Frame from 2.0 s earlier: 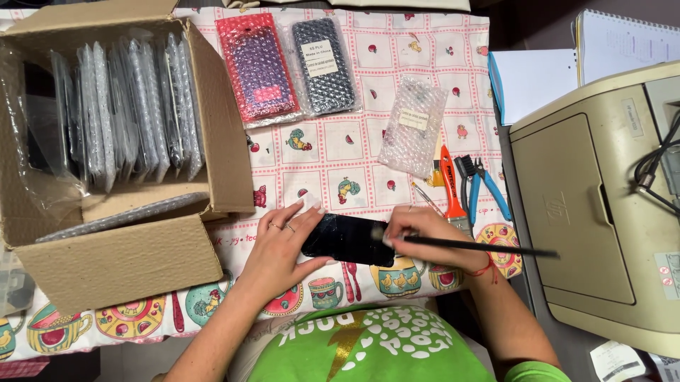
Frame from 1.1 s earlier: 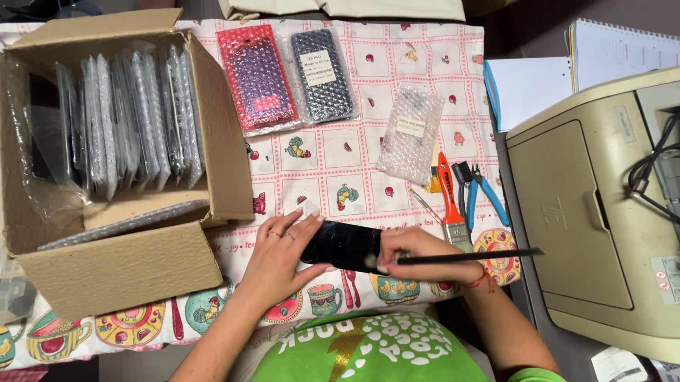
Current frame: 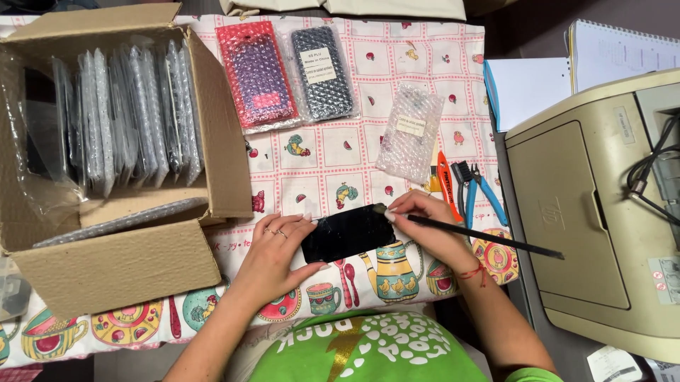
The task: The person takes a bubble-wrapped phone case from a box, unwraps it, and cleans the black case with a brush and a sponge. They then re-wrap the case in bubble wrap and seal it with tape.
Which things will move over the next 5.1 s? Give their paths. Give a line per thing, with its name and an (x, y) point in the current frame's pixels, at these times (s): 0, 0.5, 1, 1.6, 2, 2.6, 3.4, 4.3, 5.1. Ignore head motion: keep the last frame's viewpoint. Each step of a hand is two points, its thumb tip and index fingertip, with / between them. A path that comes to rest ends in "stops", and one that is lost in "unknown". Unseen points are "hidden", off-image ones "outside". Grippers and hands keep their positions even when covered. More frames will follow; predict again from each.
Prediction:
long thin black paintbrush: (470, 232) (461, 219) (463, 233) (457, 229) (464, 233) (462, 232) (466, 234) (470, 227) (472, 224)
right hand: (391, 218)/(394, 216) (383, 229)/(384, 227) (385, 223)/(388, 221) (384, 253)/(384, 250) (384, 222)/(386, 219) (384, 244)/(384, 243) (392, 245)/(390, 245) (393, 237)/(393, 237) (395, 236)/(394, 234)

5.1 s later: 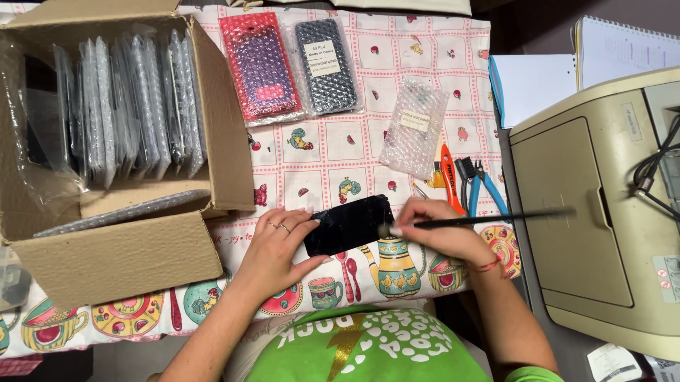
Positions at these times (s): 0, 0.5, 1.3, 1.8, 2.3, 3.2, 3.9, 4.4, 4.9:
long thin black paintbrush: (476, 220) (471, 234) (473, 233) (470, 238) (470, 233) (476, 239) (415, 244) (410, 270) (407, 294)
left hand: (326, 257)/(317, 225) (326, 257)/(317, 225) (326, 258)/(317, 224) (326, 257)/(317, 225) (326, 257)/(317, 224) (337, 264)/(312, 226) (336, 265)/(309, 237) stops
right hand: (398, 232)/(398, 229) (397, 215)/(397, 213) (399, 216)/(398, 215) (395, 221)/(394, 220) (393, 225)/(394, 223) (399, 216)/(398, 210) (366, 213)/(365, 212) (355, 234)/(353, 235) (348, 260)/(346, 263)

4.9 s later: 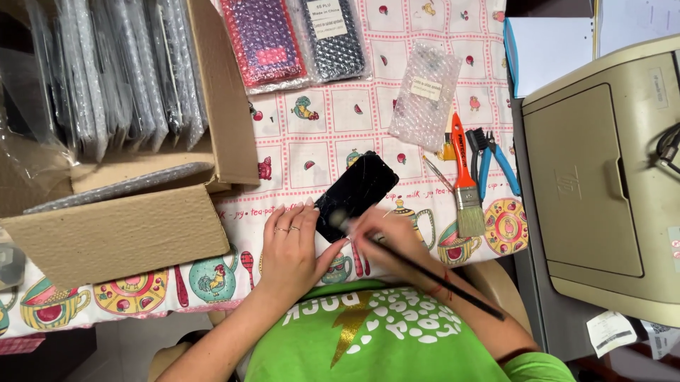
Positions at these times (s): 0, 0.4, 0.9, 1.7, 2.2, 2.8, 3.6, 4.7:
long thin black paintbrush: (418, 268) (429, 239) (447, 243) (416, 258) (404, 251) (451, 241) (432, 248) (444, 231)
left hand: (346, 241)/(317, 213) (345, 240)/(316, 213) (346, 240)/(318, 215) (344, 239)/(316, 209) (342, 237)/(316, 198) (344, 238)/(319, 198) (344, 240)/(323, 202) (345, 242)/(325, 207)
right hand: (357, 235)/(355, 238) (390, 191)/(390, 193) (402, 202)/(401, 205) (353, 228)/(354, 230) (340, 218)/(340, 218) (394, 203)/(398, 206) (368, 219)/(369, 217) (390, 197)/(389, 201)

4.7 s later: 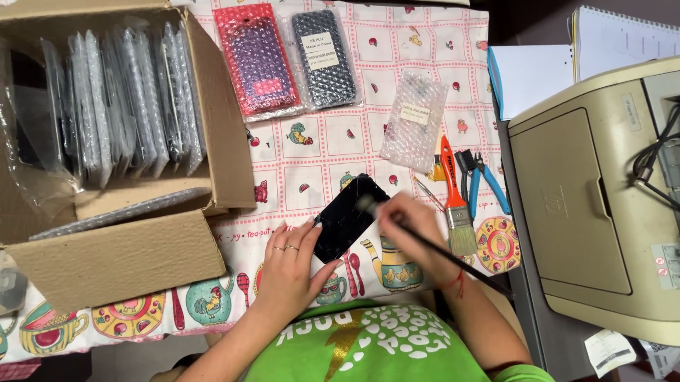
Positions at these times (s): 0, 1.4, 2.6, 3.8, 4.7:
long thin black paintbrush: (436, 249) (422, 280) (435, 277) (404, 269) (417, 262)
right hand: (382, 217)/(382, 220) (363, 241)/(368, 244) (373, 239)/(377, 243) (349, 235)/(349, 232) (361, 265)/(364, 262)

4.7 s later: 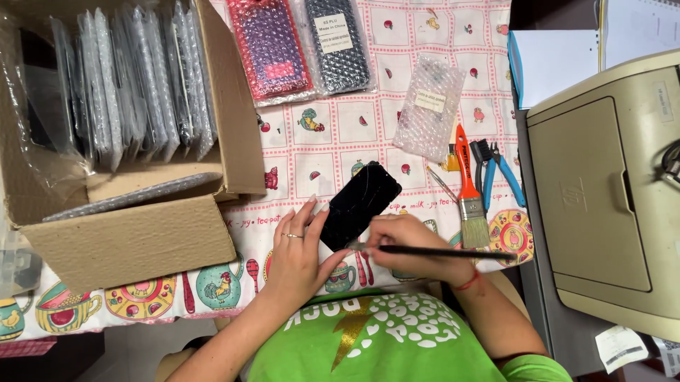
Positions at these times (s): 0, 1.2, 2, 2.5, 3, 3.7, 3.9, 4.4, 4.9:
long thin black paintbrush: (433, 251) (500, 151) stops
wide orange-handled paintbrush: (469, 187) (473, 182) (491, 192) (372, 239) (380, 218) (397, 223) (405, 216) (402, 235) (433, 205)
left hand: (349, 248)/(326, 206) (334, 251)/(326, 204) (334, 253)/(322, 202) (329, 251)/(315, 197) (330, 251)/(315, 198) (330, 249)/(323, 205) (329, 249)/(323, 205) (331, 248)/(324, 206) (331, 245)/(328, 216)
right hand: (372, 254)/(375, 251) (465, 144)/(473, 137) (435, 171)/(431, 175) (340, 243)/(341, 238) (351, 216)/(348, 219) (369, 227)/(366, 227) (374, 216)/(372, 217) (374, 237)/(372, 238) (393, 206)/(390, 199)

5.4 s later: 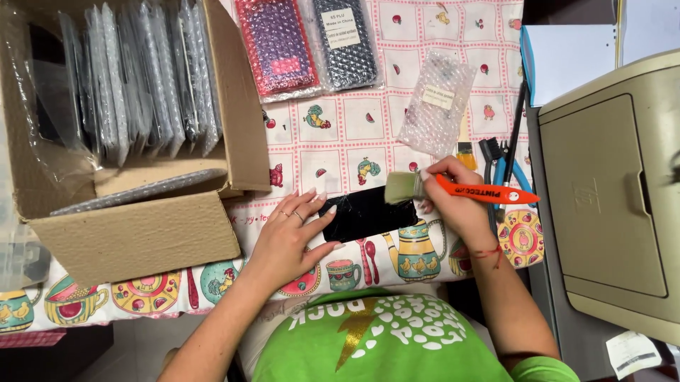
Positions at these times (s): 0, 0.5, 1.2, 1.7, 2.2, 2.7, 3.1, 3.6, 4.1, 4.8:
wide orange-handled paintbrush: (461, 190) (463, 198) (460, 216) (448, 215) (400, 229) (403, 216) (426, 224) (410, 229) (399, 246) (454, 229)
left hand: (337, 244)/(334, 215) (337, 244)/(334, 214) (338, 243)/(335, 212) (340, 243)/(334, 212) (341, 245)/(335, 211) (341, 245)/(327, 200) stops
right hand: (427, 179)/(424, 172) (426, 191)/(420, 186) (437, 228)/(436, 228) (416, 224)/(415, 217) (379, 208)/(378, 206) (376, 208)/(375, 200) (409, 205)/(409, 204) (386, 215)/(386, 210) (365, 229)/(369, 226) (437, 204)/(436, 205)

